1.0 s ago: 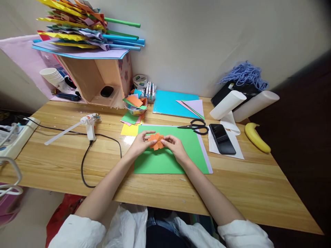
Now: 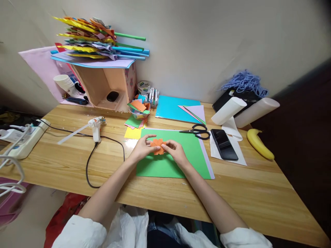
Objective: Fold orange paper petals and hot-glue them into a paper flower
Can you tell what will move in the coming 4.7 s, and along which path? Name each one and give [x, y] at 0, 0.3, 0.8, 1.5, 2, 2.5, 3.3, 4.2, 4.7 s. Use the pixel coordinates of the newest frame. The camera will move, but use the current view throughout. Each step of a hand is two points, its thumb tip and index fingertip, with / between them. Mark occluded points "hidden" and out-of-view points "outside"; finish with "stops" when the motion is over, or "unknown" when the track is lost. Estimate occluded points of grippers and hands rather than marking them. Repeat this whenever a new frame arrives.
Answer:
orange paper flower: [158, 146] [136, 150] [69, 167] [91, 162] [94, 161] [96, 159] [95, 161] [95, 162] [97, 160]
white hot glue gun: [96, 127] [96, 127] [96, 127] [124, 132] [114, 149] [113, 150] [106, 154] [106, 153] [114, 150]
left hand: [161, 148]/[157, 137] [139, 152]/[134, 142] [70, 168]/[66, 167] [87, 164]/[88, 157] [95, 162]/[93, 160] [94, 160]/[96, 162] [94, 158]/[96, 160] [92, 157]/[96, 160] [96, 158]/[96, 160]
right hand: [162, 146]/[163, 147] [150, 145]/[147, 148] [91, 142]/[103, 133] [121, 141]/[119, 138] [111, 157]/[112, 155] [111, 160]/[113, 159] [110, 162]/[114, 167] [110, 160]/[111, 164] [117, 157]/[115, 159]

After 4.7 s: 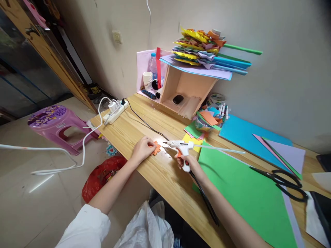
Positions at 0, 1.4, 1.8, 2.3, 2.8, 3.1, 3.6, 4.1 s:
orange paper flower: [156, 148] [147, 145] [164, 151] [205, 162] [188, 155] [168, 150] [151, 146] [157, 142]
white hot glue gun: [182, 149] [165, 123] [162, 124] [163, 123] [163, 123] [163, 123] [162, 122] [251, 53]
left hand: [156, 146]/[155, 147] [151, 144]/[146, 139] [162, 151]/[164, 151] [195, 162]/[206, 167] [183, 148]/[182, 148] [172, 148]/[168, 146] [152, 145]/[145, 140] [156, 143]/[151, 138]
right hand: [180, 156]/[176, 157] [158, 130]/[160, 127] [157, 132]/[160, 127] [213, 161]/[210, 167] [199, 156]/[198, 160] [180, 149]/[180, 153] [158, 126]/[159, 126] [238, 86]/[239, 96]

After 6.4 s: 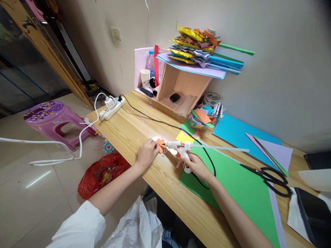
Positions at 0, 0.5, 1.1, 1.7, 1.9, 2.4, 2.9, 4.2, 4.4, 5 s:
white hot glue gun: [182, 150] [177, 147] [176, 145] [181, 147] [186, 146] [192, 145] [189, 147] [184, 148] [182, 149] [178, 146]
left hand: [157, 146]/[158, 148] [157, 144]/[157, 147] [157, 144]/[157, 147] [157, 145]/[156, 146] [157, 144]/[155, 145] [157, 143]/[157, 140] [160, 148]/[158, 145] stops
right hand: [180, 155]/[178, 167] [177, 154]/[176, 160] [175, 151]/[180, 160] [181, 152]/[177, 156] [187, 149]/[180, 155] [192, 149]/[184, 151] [189, 150]/[180, 154] [182, 153]/[177, 160] [180, 154]/[177, 159] [177, 150]/[178, 157]

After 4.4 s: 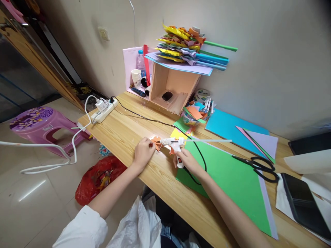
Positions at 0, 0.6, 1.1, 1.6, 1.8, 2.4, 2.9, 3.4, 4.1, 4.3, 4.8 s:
white hot glue gun: [175, 146] [172, 143] [173, 143] [178, 144] [183, 144] [186, 144] [185, 143] [185, 144] [180, 148] [176, 147] [175, 145]
left hand: [154, 144]/[154, 147] [153, 143]/[154, 147] [154, 144]/[154, 147] [155, 144]/[156, 145] [154, 144]/[156, 144] [159, 151]/[159, 150] [155, 139]/[154, 141] [153, 137]/[152, 140] [156, 142]/[156, 145] stops
right hand: [174, 151]/[172, 157] [171, 148]/[173, 154] [172, 147]/[174, 154] [177, 147]/[174, 153] [183, 146]/[176, 152] [187, 147]/[177, 149] [185, 147]/[177, 150] [185, 147]/[177, 150] [179, 152]/[177, 158] [176, 152]/[175, 159] [174, 149]/[176, 156]

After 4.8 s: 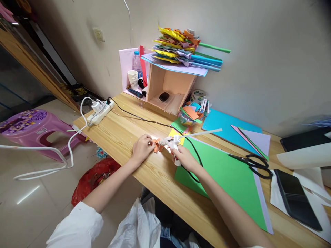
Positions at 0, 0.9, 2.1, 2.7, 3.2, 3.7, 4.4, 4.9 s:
orange paper flower: [157, 145] [157, 146] [160, 146] [160, 145] [159, 145] [160, 145] [163, 144] [164, 144]
white hot glue gun: [172, 145] [180, 147] [186, 147] [180, 149] [175, 145] [178, 147] [191, 146] [194, 146]
left hand: [154, 143]/[153, 145] [155, 142]/[152, 145] [158, 144]/[156, 147] [157, 143]/[157, 145] [157, 143]/[157, 145] [157, 143]/[157, 145] [160, 143]/[159, 138] [163, 139]/[158, 139]
right hand: [172, 149]/[174, 156] [180, 149]/[174, 155] [186, 150]/[177, 154] [178, 152]/[175, 158] [173, 149]/[177, 157] [176, 150]/[174, 156] [192, 148]/[183, 150] [195, 149]/[185, 151]

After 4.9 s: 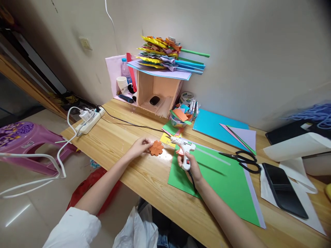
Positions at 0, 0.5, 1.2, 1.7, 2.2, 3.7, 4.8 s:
white hot glue gun: [185, 148] [182, 150] [175, 150] [175, 150] [175, 150] [178, 150] [183, 148]
left hand: [155, 144]/[150, 144] [158, 140]/[154, 138] stops
right hand: [186, 151]/[177, 154] [182, 153]/[174, 155] [174, 153]/[173, 164] [173, 153]/[174, 165] [173, 153]/[173, 165] [177, 153]/[174, 163] [183, 151]/[175, 155]

